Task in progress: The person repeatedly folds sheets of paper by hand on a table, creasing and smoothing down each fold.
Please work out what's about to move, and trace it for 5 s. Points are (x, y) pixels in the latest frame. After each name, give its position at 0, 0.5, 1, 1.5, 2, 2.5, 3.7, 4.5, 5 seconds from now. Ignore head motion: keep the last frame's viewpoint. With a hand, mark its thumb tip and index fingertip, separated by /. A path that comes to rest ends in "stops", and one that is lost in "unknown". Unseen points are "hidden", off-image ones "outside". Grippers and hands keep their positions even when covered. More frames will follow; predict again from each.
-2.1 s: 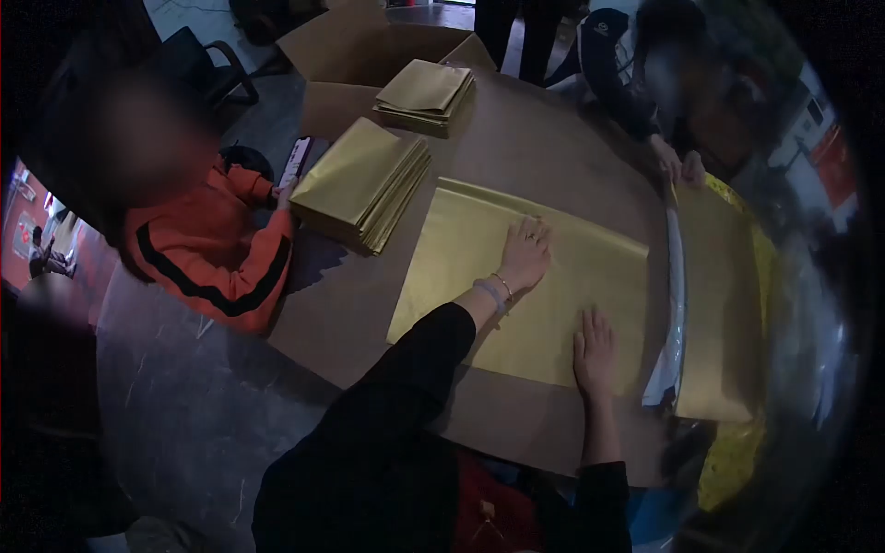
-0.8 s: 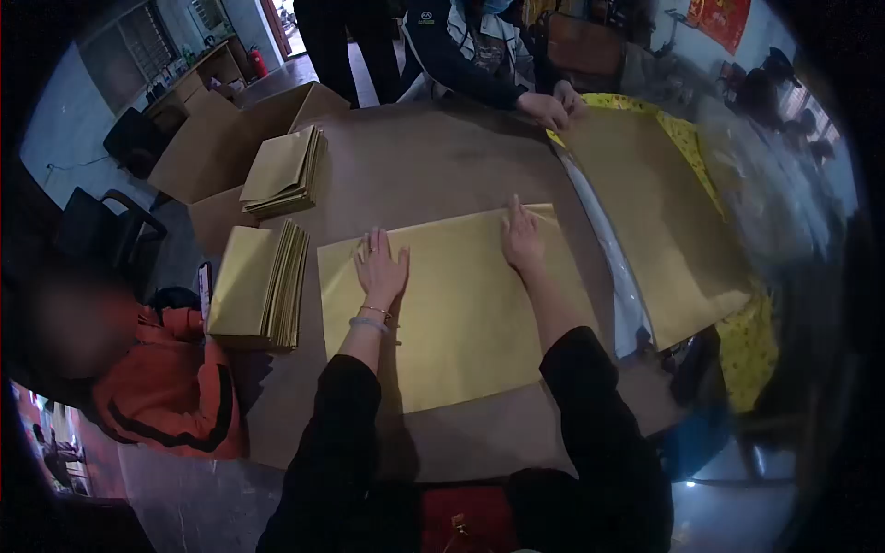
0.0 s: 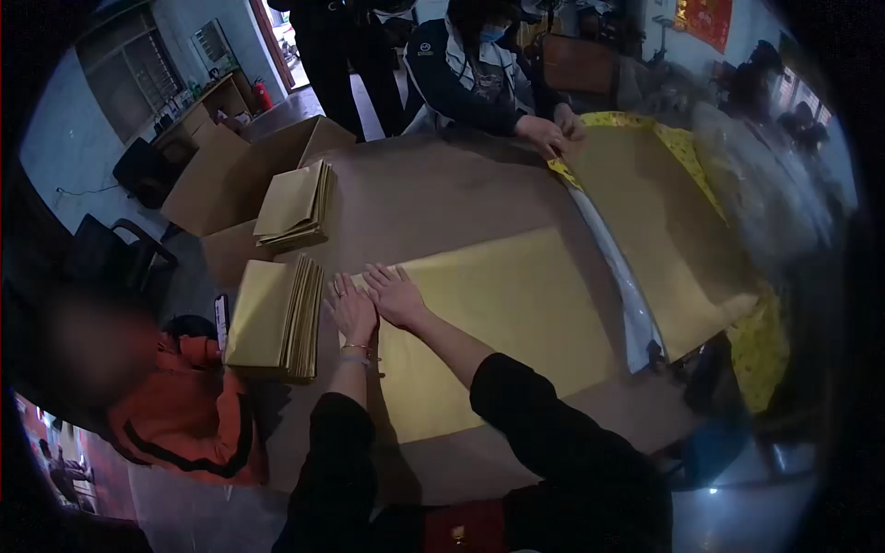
gold foil paper sheet: (477, 329) (467, 331) (484, 332) (469, 339) (468, 362) (474, 357) (425, 376) (449, 374) (445, 427)
left hand: (359, 288)/(342, 273) (361, 285)/(336, 275) (363, 282)/(335, 274) (362, 329)/(346, 317) (507, 458)/(495, 419) (504, 450)/(493, 417) (503, 486)/(490, 470) (417, 457)/(425, 459) (369, 499)/(368, 495)
right hand: (370, 291)/(367, 273) (538, 241)/(547, 220) (574, 290)/(588, 285) (586, 309)/(586, 315) (602, 350)/(598, 351) (599, 360)/(597, 368) (359, 402)/(354, 348) (558, 323)/(560, 332) (561, 447)/(559, 435)

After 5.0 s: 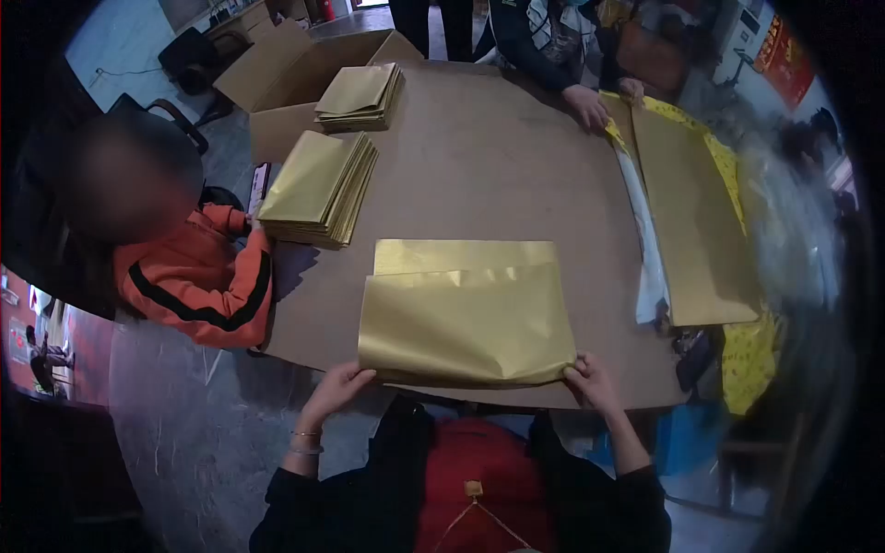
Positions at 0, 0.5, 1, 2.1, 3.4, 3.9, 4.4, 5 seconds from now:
left hand: (372, 377)/(370, 376) (375, 366)/(370, 365) (379, 362)/(372, 367) (377, 359)/(364, 360) (448, 362)/(445, 328) unknown
right hand: (568, 366)/(567, 356) (572, 345)/(575, 347) (567, 352)/(573, 343) (568, 350)/(567, 339) (565, 352)/(562, 334) stops

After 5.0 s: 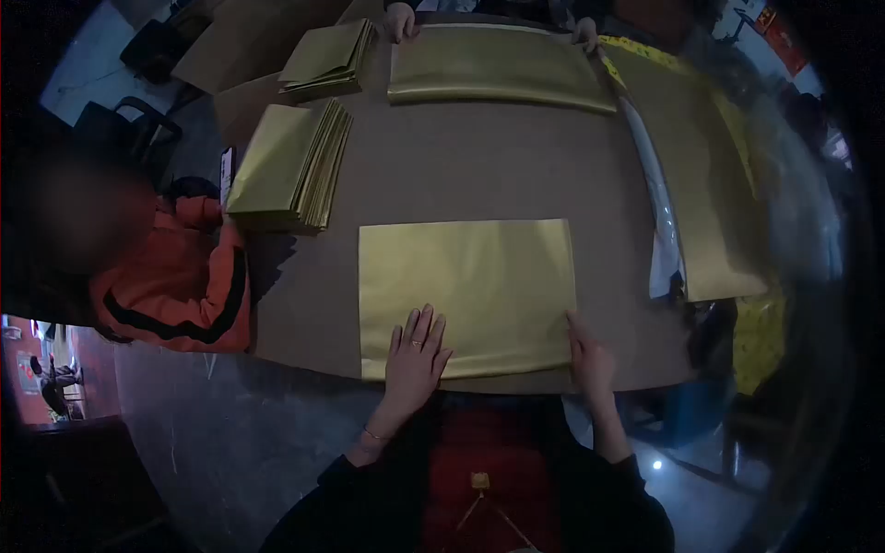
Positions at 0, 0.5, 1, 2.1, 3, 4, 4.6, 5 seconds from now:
right hand: (572, 336)/(572, 312) (572, 335)/(570, 313) (572, 340)/(572, 319) (543, 255)/(561, 228) (547, 310)/(566, 279) (496, 344)/(508, 298) (610, 326)/(610, 304) (563, 326)/(563, 332)

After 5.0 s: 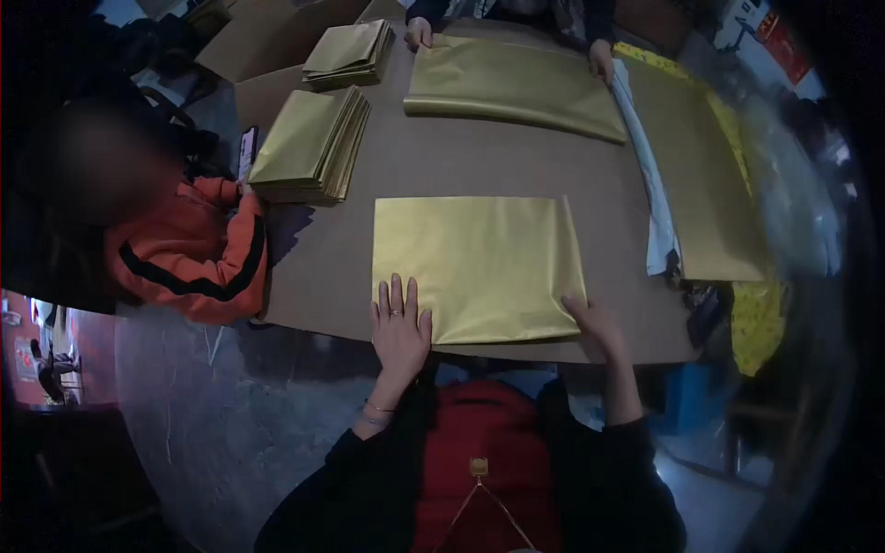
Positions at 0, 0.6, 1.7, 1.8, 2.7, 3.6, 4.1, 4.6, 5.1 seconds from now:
gold foil paper sheet: (476, 268) (510, 259) (454, 250) (455, 249) stops
left hand: (426, 312)/(411, 281) (519, 351)/(521, 308) (493, 366)/(496, 328) (494, 364)/(498, 326) (493, 367)/(497, 330) (402, 296)/(404, 300) (408, 307)/(398, 307) stops
right hand: (566, 293)/(566, 303) (592, 302)/(586, 311) (448, 252)/(447, 230) (461, 237)/(459, 216) (494, 184)/(505, 193) (490, 187)/(503, 193) (487, 188)/(501, 196) (441, 173)/(440, 169) (429, 174)/(438, 180)

